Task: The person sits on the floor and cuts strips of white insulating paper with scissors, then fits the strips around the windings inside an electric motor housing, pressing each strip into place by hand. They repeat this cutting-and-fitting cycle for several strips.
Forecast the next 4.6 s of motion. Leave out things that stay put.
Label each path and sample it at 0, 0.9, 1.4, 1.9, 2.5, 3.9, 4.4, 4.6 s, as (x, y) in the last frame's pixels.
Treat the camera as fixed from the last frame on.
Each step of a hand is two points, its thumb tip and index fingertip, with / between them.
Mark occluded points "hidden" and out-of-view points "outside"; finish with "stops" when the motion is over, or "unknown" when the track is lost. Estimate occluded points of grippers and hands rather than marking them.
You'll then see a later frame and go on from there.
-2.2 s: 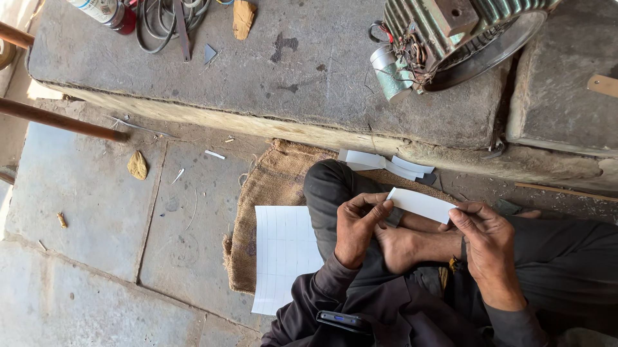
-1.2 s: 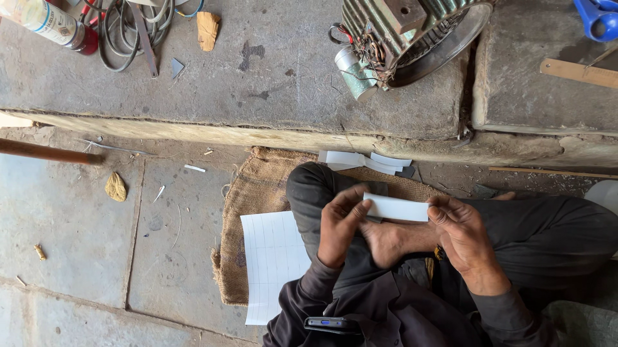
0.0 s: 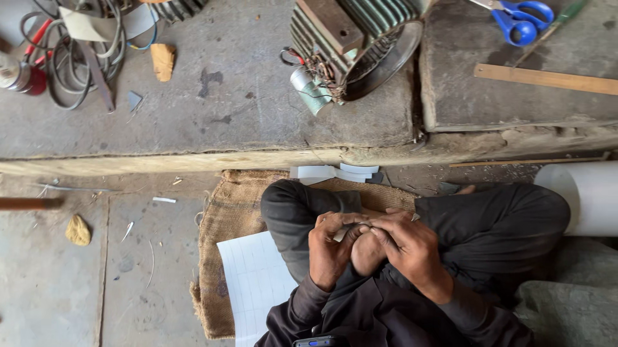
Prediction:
white insulating paper strip: (361, 225) (349, 218) (323, 211) (313, 179) (335, 172) (354, 169) stops
blue-handled scissors: (510, 15) (510, 15) (474, 4) (450, 110) (358, 226) (372, 222) (375, 222) (378, 223)
left hand: (367, 229)/(361, 219) (346, 244)/(351, 229) (330, 240)/(329, 216) (323, 206)/(319, 181) (345, 204)/(338, 171) (363, 203)/(358, 170) stops
right hand: (374, 230)/(375, 220) (356, 200)/(359, 196) (484, 12)/outside (469, 130)/(441, 128) (371, 259)/(357, 224) (381, 248)/(372, 221) stops

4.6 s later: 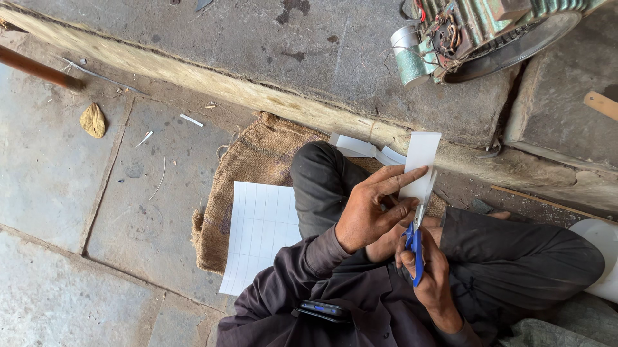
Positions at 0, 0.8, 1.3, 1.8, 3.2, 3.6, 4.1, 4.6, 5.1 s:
white insulating paper strip: (419, 167) (429, 166) (438, 174) (444, 172) (445, 187) (449, 186) (448, 183) (433, 175) (451, 184)
blue-handled scissors: (417, 227) (425, 231) (430, 228) (436, 225) (443, 222) (443, 225) (441, 221) outside outside
left hand: (413, 204)/(425, 170) (425, 207)/(434, 171) (431, 213)/(443, 177) (435, 210)/(448, 174) (440, 198)/(453, 164) (444, 198)/(456, 164) (443, 197)/(456, 161) (435, 182)/(425, 131) (453, 189)/(453, 149)
right hand: (405, 251)/(402, 225) (423, 259)/(408, 224) (425, 253)/(412, 228) (425, 252)/(418, 226) (439, 244)/(424, 218) (435, 241)/(426, 216) (428, 234)/(427, 214) outside (459, 176)/(469, 159)

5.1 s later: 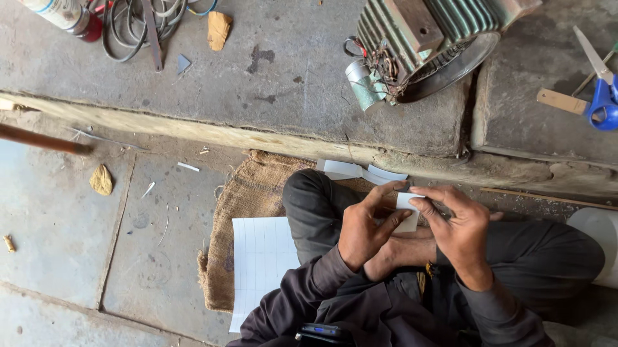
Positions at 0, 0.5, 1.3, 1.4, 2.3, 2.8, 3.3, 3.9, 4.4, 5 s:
white insulating paper strip: (407, 212) (415, 218) (425, 210) (430, 196) (477, 204) (485, 142) (508, 117) (483, 102) (475, 95) (478, 101)
long metal ruler: (572, 104) (572, 104) (572, 104) (572, 104) (572, 104) (572, 104) outside outside (511, 102) hidden
left hand: (408, 216)/(402, 180) (404, 213)/(408, 204) (411, 186)/(414, 188) (407, 181)/(410, 182) (470, 196)/(492, 178) (494, 130)/(480, 132) (524, 89)/(525, 86) (532, 143)/(522, 102) (514, 152)/(505, 117) (501, 128)/(508, 112)
right hand: (413, 203)/(417, 187) (425, 210)/(428, 205) (433, 224)/(434, 208) (444, 214)/(447, 200) (493, 193)/(505, 188) (548, 123)/(557, 113) (572, 91)/(592, 64) (534, 101)/(533, 75) (507, 93)/(501, 83) (470, 108)/(494, 99)

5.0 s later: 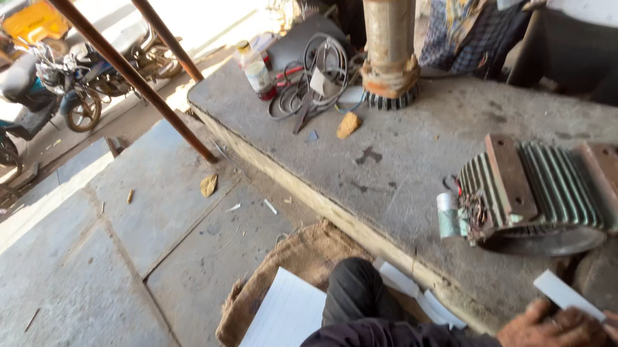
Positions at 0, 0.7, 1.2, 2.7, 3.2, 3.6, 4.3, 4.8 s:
white insulating paper strip: (566, 294) (563, 302) (567, 315) (559, 308) (557, 308) (555, 308) (574, 333) (579, 331)
left hand: (589, 340)/(603, 327) outside/(594, 336) outside/(600, 345) outside/(615, 343) unknown
right hand: (552, 298)/(586, 303) (591, 302)/(599, 301) (599, 317)/(614, 322) unknown

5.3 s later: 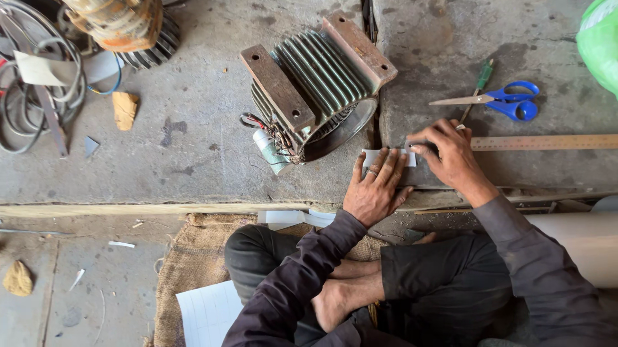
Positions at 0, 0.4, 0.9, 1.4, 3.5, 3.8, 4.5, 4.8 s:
white insulating paper strip: (389, 157) (390, 157) (390, 155) (394, 159) hidden (386, 175) (390, 155) (395, 147)
long metal ruler: (514, 143) (502, 142) (513, 139) (532, 144) (532, 144) (532, 144) (544, 140) (542, 138)
left hand: (411, 191)/(402, 154) (413, 189)/(403, 154) (412, 185)/(403, 152) (414, 186)/(408, 154) (396, 230)/(394, 206) (401, 190)/(411, 162) (425, 192)/(414, 163) (443, 186)/(419, 149)
right hand: (411, 149)/(410, 140) (418, 160)/(416, 151) (418, 152)/(417, 145) (422, 134)/(422, 124) unknown

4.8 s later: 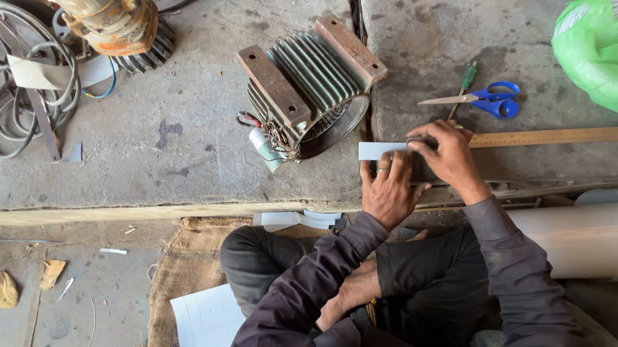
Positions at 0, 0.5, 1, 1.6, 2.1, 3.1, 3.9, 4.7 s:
white insulating paper strip: (382, 150) (382, 149) (384, 149) (386, 150) (392, 178) (355, 278) (338, 129) (339, 132)
long metal ruler: (516, 138) (498, 131) (499, 130) (493, 127) (496, 172) stops
left hand: (428, 187)/(405, 151) (426, 192)/(406, 154) (425, 188)/(407, 151) (413, 182)/(400, 146) (401, 194)/(409, 179) (344, 278)/(342, 257) (231, 140)/(226, 129) (256, 168)/(230, 137)
right hand: (408, 145)/(411, 137) (408, 147)/(412, 140) (411, 139)/(415, 133) (412, 155)/(414, 150) (450, 131)/(454, 121) (347, 284)/(351, 259) (336, 131)/(339, 125) (338, 136)/(342, 131)

